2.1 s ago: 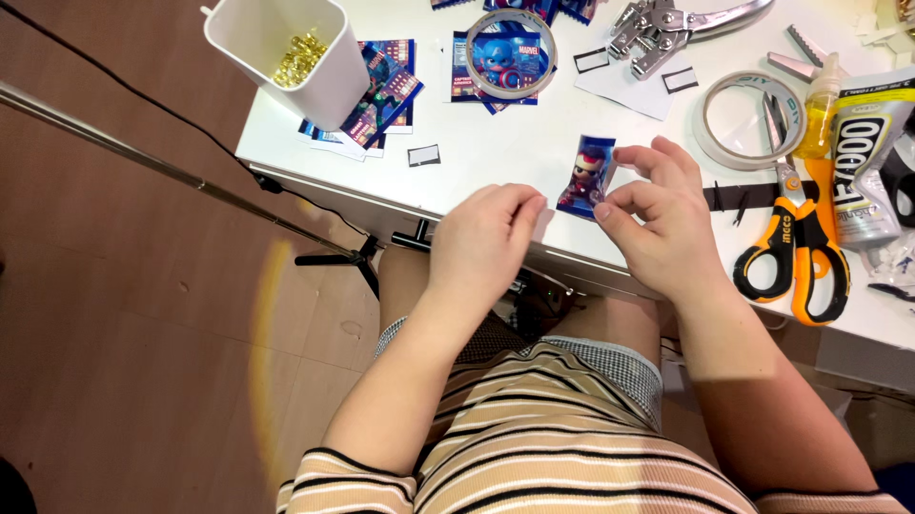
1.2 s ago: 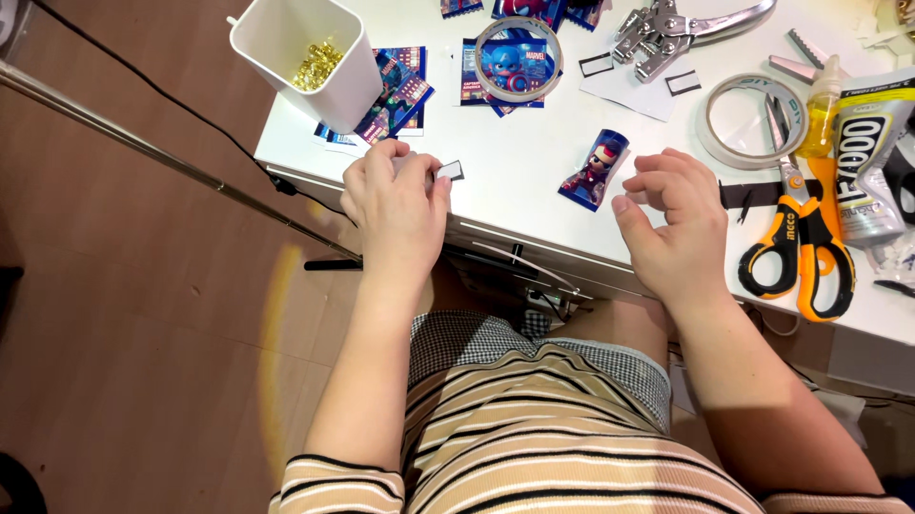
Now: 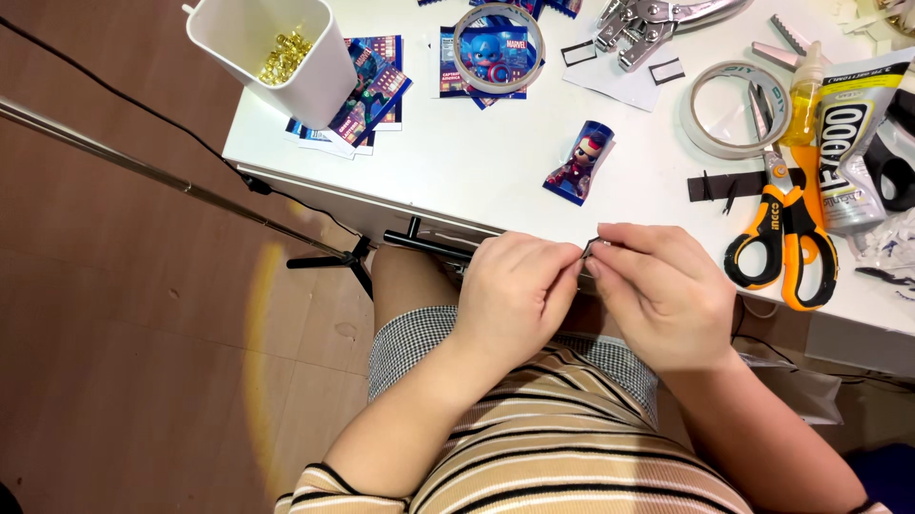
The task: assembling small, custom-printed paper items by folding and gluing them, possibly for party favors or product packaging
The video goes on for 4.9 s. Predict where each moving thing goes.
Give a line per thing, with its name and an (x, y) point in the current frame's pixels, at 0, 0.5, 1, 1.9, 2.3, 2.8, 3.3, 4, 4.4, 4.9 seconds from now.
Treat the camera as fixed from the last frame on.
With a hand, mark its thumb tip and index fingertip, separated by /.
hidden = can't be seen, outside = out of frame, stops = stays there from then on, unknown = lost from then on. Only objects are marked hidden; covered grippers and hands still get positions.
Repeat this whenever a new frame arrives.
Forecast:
blue Iron Man printed paper pouch: (579, 161) (579, 161) (579, 161) (579, 161) (579, 161) (579, 161) (579, 161) (604, 181) (587, 314) (584, 334)
small black adhesive rectangle with white backing: (590, 247) (592, 257) (599, 256) (593, 257) (592, 253) (583, 232) (632, 233) (724, 234) (681, 381) hidden
left hand: (574, 260)/(577, 260) (583, 266)/(584, 264) (592, 263)/(579, 280) (581, 272)/(581, 274) (578, 266)/(580, 268) (556, 248)/(561, 249) (602, 249)/(605, 238) (593, 200)/(605, 157) (562, 324)/(602, 262) (566, 333)/(606, 296)
right hand: (589, 255)/(589, 249) (595, 257)/(595, 253) (604, 270)/(603, 264) (602, 267)/(599, 267) (594, 268)/(600, 252) (716, 203)/(705, 196) (663, 251)/(660, 235) (751, 240)/(752, 231) (737, 403)/(733, 376) (627, 395)/(620, 363)

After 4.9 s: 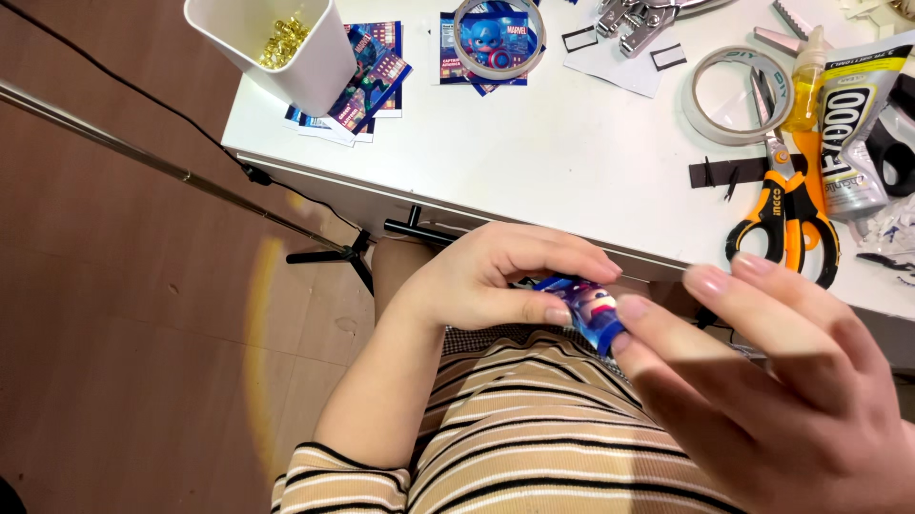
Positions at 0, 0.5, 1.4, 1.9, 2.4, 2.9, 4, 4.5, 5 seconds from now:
blue Iron Man printed paper pouch: (588, 310) (582, 302) (594, 308) (620, 274) (626, 293) (626, 298) (617, 354) (612, 345) (617, 302)
left hand: (569, 313)/(608, 277) (558, 295)/(597, 266) (567, 309)/(604, 277) (592, 308)/(606, 245) (595, 297)/(581, 288) (581, 283)/(578, 284) (572, 341)/(587, 334) (578, 317)/(594, 307) (569, 293)/(576, 286)
right hand: (631, 370)/(623, 339) (617, 366)/(605, 331) (594, 314)/(604, 321) (603, 295)/(600, 262) (607, 323)/(588, 304) (612, 316)/(608, 293) (593, 381)/(599, 311) (581, 357)/(591, 310) (622, 324)/(643, 310)

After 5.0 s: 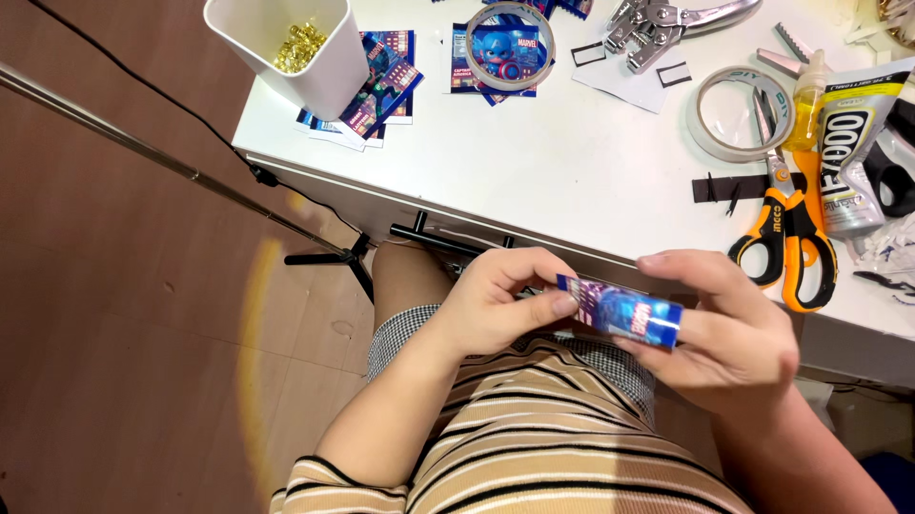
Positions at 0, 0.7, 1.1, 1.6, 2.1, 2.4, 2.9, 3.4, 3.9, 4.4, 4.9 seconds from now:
blue Iron Man printed paper pouch: (620, 311) (630, 315) (632, 287) (648, 276) (573, 253) (547, 255) (540, 263) (570, 265) (590, 287) (600, 309) (600, 314)
silver E7000 glue tube: (852, 151) (852, 151) (852, 151) (852, 151) (852, 151) (852, 151) (896, 121) outside (859, 270) (806, 337) (793, 349)
left hand: (572, 301)/(579, 294) (586, 308)/(587, 299) (586, 292)/(588, 276) (591, 294)/(589, 237) (587, 274)/(578, 233) (567, 275)/(538, 239) (575, 282)/(563, 237) (589, 284)/(584, 225) (599, 306)/(593, 262) (618, 338)/(614, 282) (621, 346)/(618, 288)
right hand: (624, 333)/(644, 320) (611, 347)/(599, 314) (643, 323)/(681, 298) (634, 306)/(663, 248) (682, 236)/(704, 182) (842, 167)/(870, 133) (877, 156)/outside outside (866, 318)/(876, 272) (761, 356)/(730, 316) (815, 362)/(728, 313)

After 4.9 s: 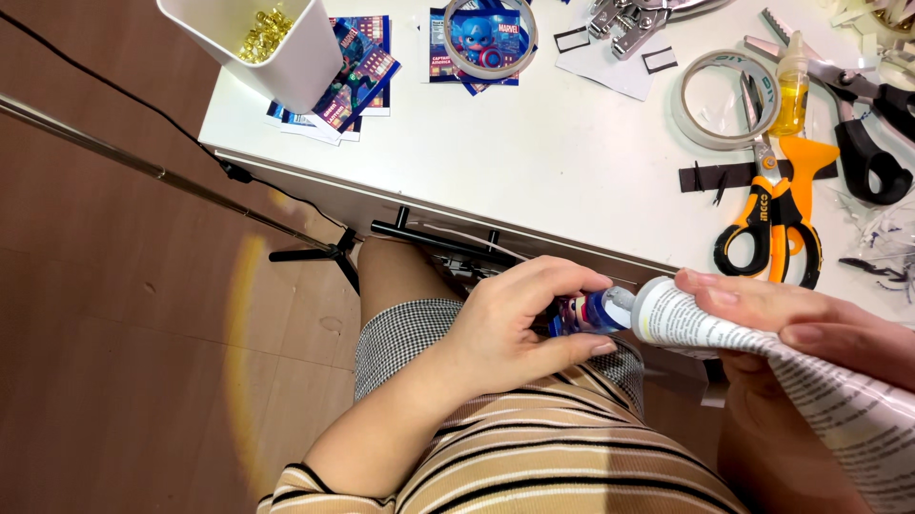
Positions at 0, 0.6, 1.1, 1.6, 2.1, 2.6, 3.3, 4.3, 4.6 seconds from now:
blue Iron Man printed paper pouch: (586, 313) (588, 313) (593, 310) (596, 302) (593, 297) (591, 287) (593, 286) (602, 281) (606, 280)
silver E7000 glue tube: (786, 360) (783, 352) (779, 343) (734, 343) (740, 360) (739, 355) (782, 358) (758, 324) (758, 336)
left hand: (609, 346)/(605, 286) (613, 347)/(611, 285) (616, 344)/(610, 283) (622, 323)/(585, 285) (603, 296)/(574, 285) (603, 292)/(570, 291) (589, 284)/(573, 284) (580, 275)/(586, 277) (585, 271)/(592, 271)
right hand: (803, 356)/(715, 307) (782, 337)/(702, 295) (783, 341)/(698, 294) (770, 363)/(802, 349) (795, 366)/(715, 321) (754, 356)/(801, 356) (732, 334)/(700, 303) (751, 286)/(729, 319) (718, 324)/(705, 305)

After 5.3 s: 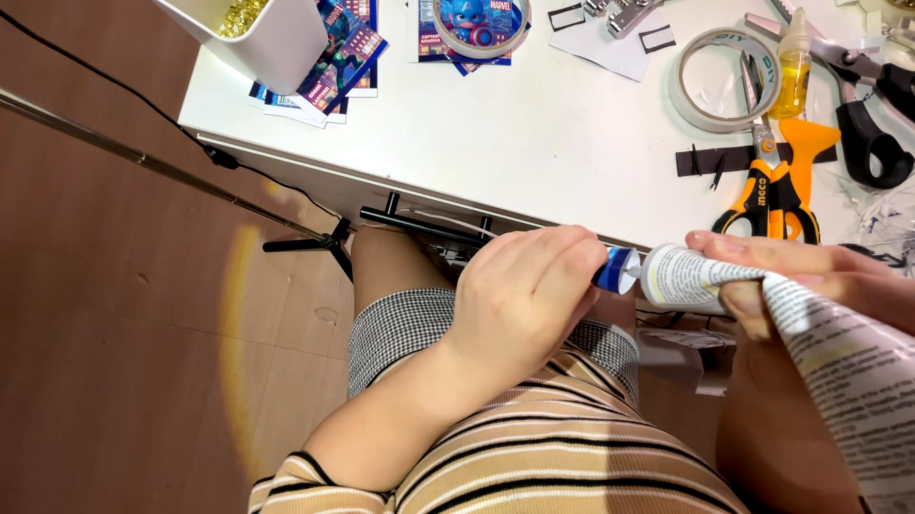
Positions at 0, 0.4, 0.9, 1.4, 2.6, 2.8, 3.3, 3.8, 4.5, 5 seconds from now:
blue Iron Man printed paper pouch: (612, 267) (608, 270) (604, 289) (604, 291) (605, 290) (607, 301) (628, 294) (617, 294) (633, 299) (644, 298)
silver E7000 glue tube: (786, 304) (798, 295) (803, 302) (799, 307) (807, 316) (803, 320) (821, 328) (807, 322) (837, 325) (841, 332)
left hand: (594, 264)/(595, 255) (598, 286)/(597, 257) (629, 321)/(611, 268) (632, 325)/(616, 272) (631, 322)/(616, 271) (632, 337)/(625, 276) (622, 306)/(618, 275) (641, 323)/(622, 271) (637, 315)/(629, 279) (618, 303)/(634, 284)
right hand: (737, 274)/(689, 254) (727, 238)/(692, 264) (730, 247)/(701, 266) (718, 250)/(703, 286) (749, 324)/(762, 296) (757, 302)/(734, 262) (788, 335)/(825, 315) (759, 329)/(759, 290) (782, 305)/(769, 290) (805, 288)/(765, 292)

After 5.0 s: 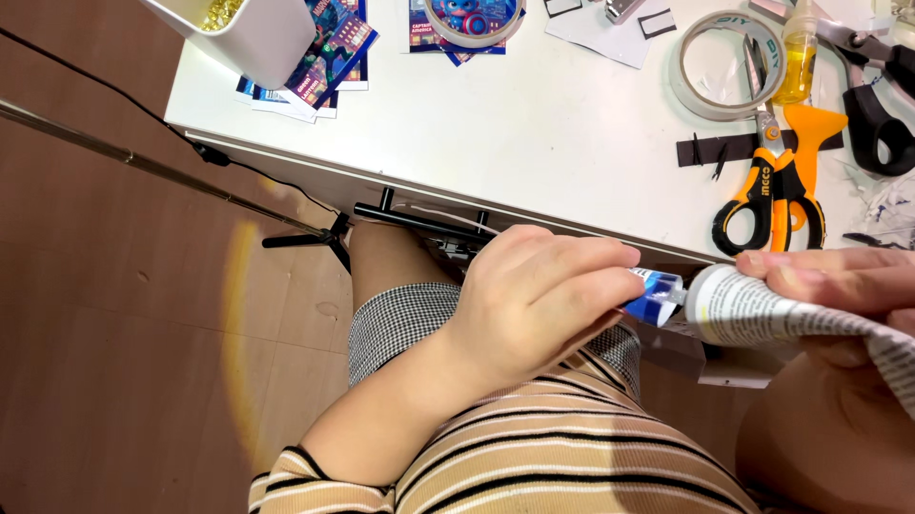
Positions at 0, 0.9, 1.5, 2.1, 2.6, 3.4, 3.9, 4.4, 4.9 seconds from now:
blue Iron Man printed paper pouch: (645, 294) (644, 304) (614, 321) (619, 326) (617, 313) (639, 306) (651, 313) (637, 296) (612, 305)
silver E7000 glue tube: (849, 326) (839, 351) (821, 340) (820, 346) (825, 321) (831, 322) (817, 266) (820, 283) (820, 296)
left hand: (618, 300)/(635, 280) (614, 311)/(633, 292) (624, 368)/(627, 299) (624, 370)/(646, 296) (621, 352)/(637, 283) (602, 307)/(633, 290) (624, 318)/(639, 307) (621, 317)/(626, 284) (637, 334)/(627, 271)
right hand: (812, 280)/(770, 285) (828, 326)/(764, 303) (858, 319)/(767, 301) (906, 314)/(774, 297) (844, 304)/(804, 275) (847, 313)/(792, 292) (815, 276)/(768, 254) (820, 290)/(803, 262) (844, 295)/(820, 276)

